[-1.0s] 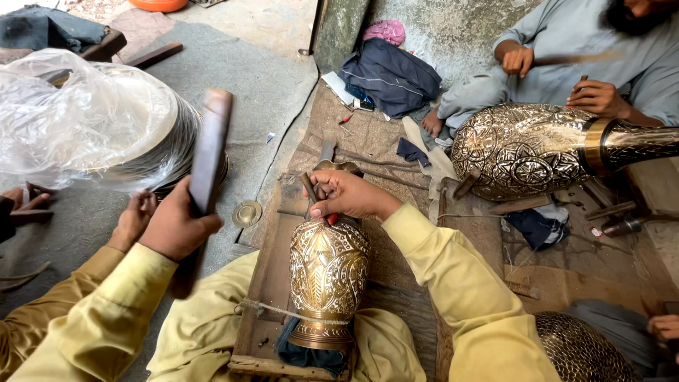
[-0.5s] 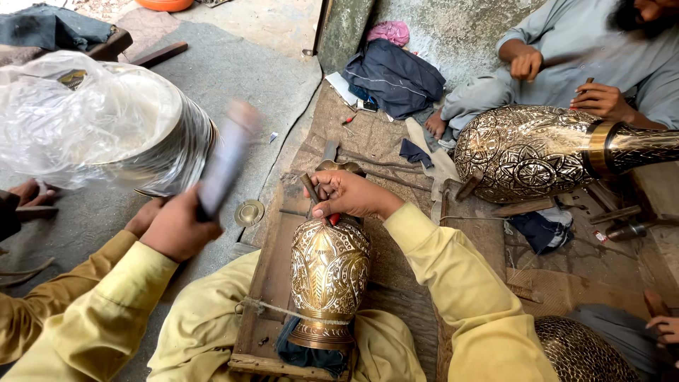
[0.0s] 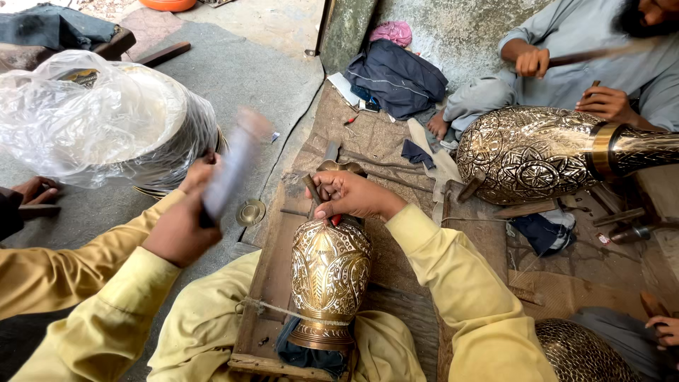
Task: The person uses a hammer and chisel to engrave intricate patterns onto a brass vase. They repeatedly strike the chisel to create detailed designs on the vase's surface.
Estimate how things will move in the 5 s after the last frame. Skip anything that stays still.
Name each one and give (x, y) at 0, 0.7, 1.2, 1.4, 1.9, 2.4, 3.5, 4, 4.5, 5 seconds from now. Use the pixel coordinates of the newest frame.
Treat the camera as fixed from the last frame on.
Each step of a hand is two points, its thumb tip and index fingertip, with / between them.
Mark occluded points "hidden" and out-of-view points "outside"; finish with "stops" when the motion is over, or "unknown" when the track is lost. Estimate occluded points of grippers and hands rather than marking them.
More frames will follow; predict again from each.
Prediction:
flat dark wooden mallet stick: (216, 197) (204, 192) (197, 192) (201, 193) (200, 194) (197, 195) (219, 219) (217, 220) stops
left hand: (218, 230)/(219, 193) (224, 222)/(213, 186) (220, 223)/(204, 185) (215, 222)/(206, 188) (222, 223)/(210, 194) (225, 225)/(208, 195) (212, 233)/(227, 194) (211, 239)/(221, 200) stops
right hand: (317, 216)/(310, 199) (318, 219)/(308, 202) (317, 218)/(307, 201) (317, 218)/(308, 201) (316, 218)/(307, 201) (318, 221)/(307, 205) (320, 222)/(308, 207) (322, 225)/(308, 207) stops

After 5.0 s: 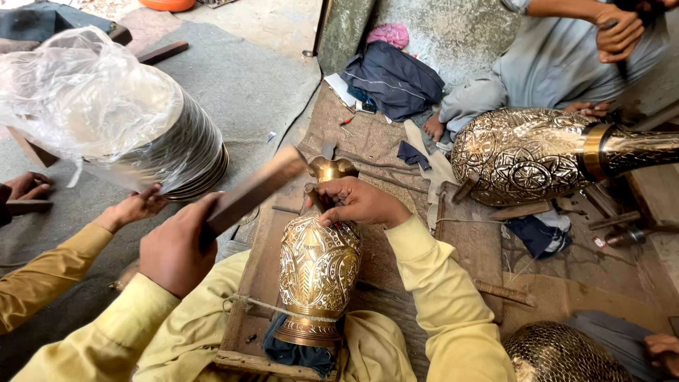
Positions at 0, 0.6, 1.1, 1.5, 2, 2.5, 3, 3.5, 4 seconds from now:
flat dark wooden mallet stick: (216, 219) (261, 219) (253, 151) (271, 160) (266, 153) (270, 142) (271, 146) (263, 152) (259, 162)
small metal chisel: (317, 204) (355, 200) (350, 198) (344, 201) (343, 202) (345, 205) stops
left hand: (213, 235)/(218, 194) (271, 250)/(266, 215) (267, 151)/(294, 146) (254, 173)/(277, 152) (251, 169)/(269, 152) (260, 161)/(270, 119) (258, 172)/(266, 125) (255, 179)/(255, 125) (255, 188)/(255, 136)
right hand: (323, 224)/(308, 207) (340, 209)/(349, 188) (336, 213)/(343, 193) (332, 219)/(337, 201) (332, 221)/(337, 203) (336, 222)/(341, 202) (338, 223)/(342, 204) (338, 225)/(341, 208) (338, 228)/(340, 210)

